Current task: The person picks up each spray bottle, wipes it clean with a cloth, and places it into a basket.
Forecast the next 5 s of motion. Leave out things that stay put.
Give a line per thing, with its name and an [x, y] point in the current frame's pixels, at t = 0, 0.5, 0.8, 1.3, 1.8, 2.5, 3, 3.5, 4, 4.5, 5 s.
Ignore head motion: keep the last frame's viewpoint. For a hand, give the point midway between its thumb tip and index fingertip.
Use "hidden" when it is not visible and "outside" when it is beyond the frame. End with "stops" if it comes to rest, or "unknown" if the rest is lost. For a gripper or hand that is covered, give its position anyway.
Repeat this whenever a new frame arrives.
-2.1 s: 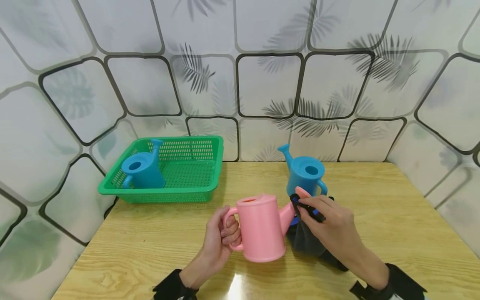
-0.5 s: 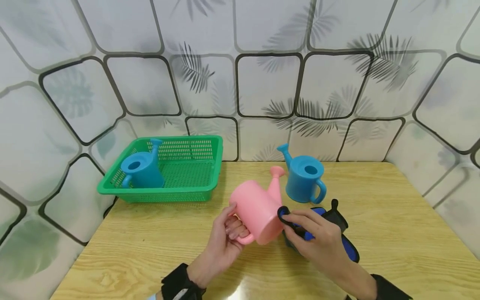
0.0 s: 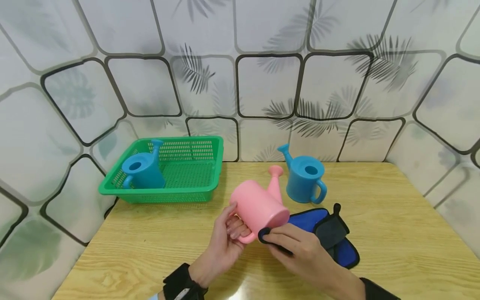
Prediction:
dark gray and blue cloth: [326, 231] [330, 225] [299, 241] [298, 241] [332, 230] [324, 233] [332, 227] [301, 241] [333, 230] [324, 236] [324, 235]
right hand: [265, 244] [280, 223] [284, 220] [285, 219] [277, 226] [262, 246] [282, 222] [291, 216] [279, 229] [262, 246] [262, 247]

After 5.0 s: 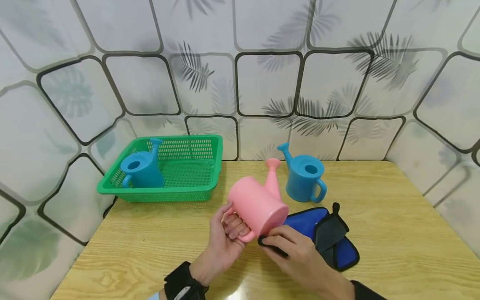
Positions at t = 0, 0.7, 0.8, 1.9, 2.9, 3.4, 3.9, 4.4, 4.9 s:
pink watering can: [257, 206] [256, 207] [256, 207] [254, 204] [254, 204] [253, 209] [259, 219] [273, 227] [275, 234]
dark gray and blue cloth: [324, 235] [298, 243] [298, 244] [330, 230] [329, 231] [314, 226] [341, 176] [328, 237] [334, 216]
left hand: [229, 212] [227, 212] [227, 212] [225, 211] [225, 212] [223, 214] [239, 225] [257, 244] [254, 241]
right hand: [262, 247] [284, 221] [286, 219] [276, 232] [275, 232] [317, 187] [336, 129] [277, 209] [270, 220]

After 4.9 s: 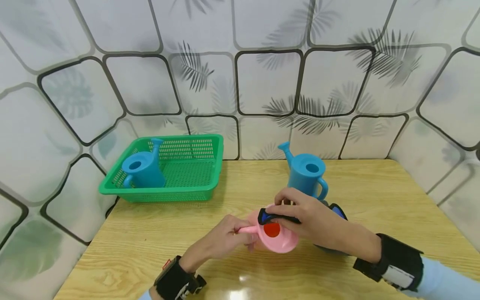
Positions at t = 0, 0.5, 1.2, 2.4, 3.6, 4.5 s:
pink watering can: [276, 233] [268, 226] [272, 230] [262, 222] [257, 215] [282, 236]
dark gray and blue cloth: [335, 215] [324, 215] [328, 247] [334, 226] hidden [337, 251]
left hand: [255, 241] [241, 236] [240, 235] [245, 232] [239, 237] [261, 255]
right hand: [270, 220] [277, 250] [281, 214] [276, 247] unknown

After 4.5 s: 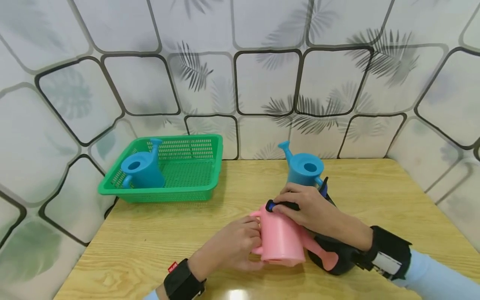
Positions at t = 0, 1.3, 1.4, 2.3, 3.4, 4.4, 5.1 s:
pink watering can: [281, 236] [271, 223] [270, 224] [277, 237] [271, 229] [270, 228] [276, 239]
dark gray and blue cloth: [336, 250] [330, 223] [330, 222] [339, 253] [338, 223] [337, 222] [332, 254]
left hand: [261, 255] [254, 251] [254, 251] [255, 258] [251, 254] [249, 254] [254, 261]
right hand: [274, 209] [278, 256] [278, 253] [286, 206] [285, 243] [288, 248] [294, 212]

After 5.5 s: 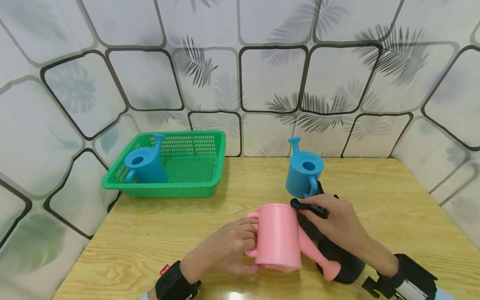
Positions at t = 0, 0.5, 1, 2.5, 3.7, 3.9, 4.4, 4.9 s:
pink watering can: [278, 237] [278, 236] [273, 232] [272, 233] [270, 233] [267, 229] [262, 226] [267, 233]
dark gray and blue cloth: [336, 254] [336, 256] [341, 218] [335, 212] [331, 212] [332, 214] [332, 217] [341, 224]
left hand: [257, 259] [256, 256] [251, 254] [249, 255] [248, 255] [244, 252] [241, 250] [245, 255]
right hand: [301, 208] [300, 213] [298, 228] [301, 229] [309, 233] [314, 241] [319, 252] [304, 257]

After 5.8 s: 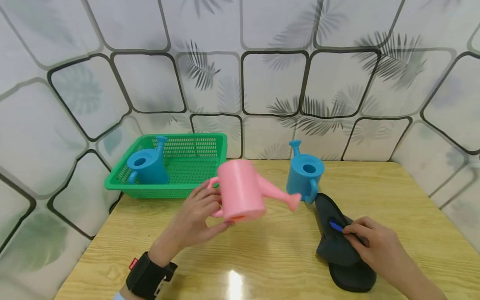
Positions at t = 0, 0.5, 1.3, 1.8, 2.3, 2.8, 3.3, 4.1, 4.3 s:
pink watering can: [241, 190] [185, 155] [181, 164] [177, 166] stops
dark gray and blue cloth: [339, 246] [338, 245] [339, 245] [340, 245] [341, 246] [359, 243] [371, 232] [338, 257] [334, 255]
blue watering can: [305, 177] [305, 177] [305, 177] [305, 177] [305, 177] [303, 174] [287, 198] [281, 219] [279, 223]
left hand: [229, 218] [174, 178] [173, 176] [173, 171] [296, 199] [312, 205] [268, 211] [257, 200] [257, 202]
right hand: [340, 235] [346, 249] [351, 248] [353, 249] [355, 250] [400, 226] [427, 197] [286, 198] [279, 198]

